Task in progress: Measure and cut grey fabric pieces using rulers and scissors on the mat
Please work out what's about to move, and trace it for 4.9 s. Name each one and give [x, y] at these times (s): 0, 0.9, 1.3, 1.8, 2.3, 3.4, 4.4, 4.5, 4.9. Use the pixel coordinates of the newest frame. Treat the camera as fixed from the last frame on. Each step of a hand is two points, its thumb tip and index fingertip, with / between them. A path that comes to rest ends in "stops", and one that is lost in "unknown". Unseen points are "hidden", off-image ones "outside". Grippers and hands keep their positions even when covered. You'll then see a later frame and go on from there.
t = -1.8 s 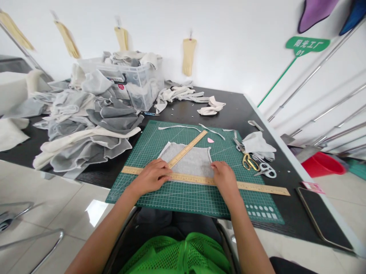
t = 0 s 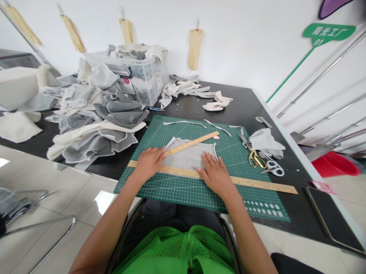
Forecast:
long wooden ruler: [209, 176] [209, 176] [209, 176] [209, 176] [211, 177] [217, 178] [213, 177] stops
left hand: [164, 155]/[166, 149] [161, 156]/[164, 150] [160, 158]/[161, 149] [159, 158]/[162, 149] [159, 158]/[161, 149] [157, 161]/[162, 149] [155, 164]/[161, 151] [155, 164]/[162, 154] [156, 165]/[156, 165]
right hand: [201, 168]/[202, 155] [204, 167]/[207, 155] [204, 167]/[208, 155] [203, 167]/[207, 154] [195, 174]/[190, 170] [203, 175]/[198, 172] [192, 175]/[190, 171] stops

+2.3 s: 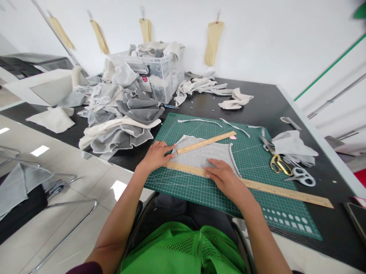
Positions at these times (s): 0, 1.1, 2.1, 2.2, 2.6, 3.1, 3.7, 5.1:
left hand: [173, 155]/[175, 146] [171, 157]/[176, 146] [170, 160]/[176, 148] [169, 160]/[176, 151] [170, 161]/[171, 161] [172, 167]/[170, 161] [166, 166]/[169, 161] [196, 170]/[199, 171]
right hand: [210, 174]/[205, 170] [218, 176]/[213, 172] [206, 174]/[204, 170] [206, 175]/[204, 171] [206, 173]/[203, 170] [204, 172]/[203, 169] [206, 172]/[204, 169] [221, 172]/[215, 173]

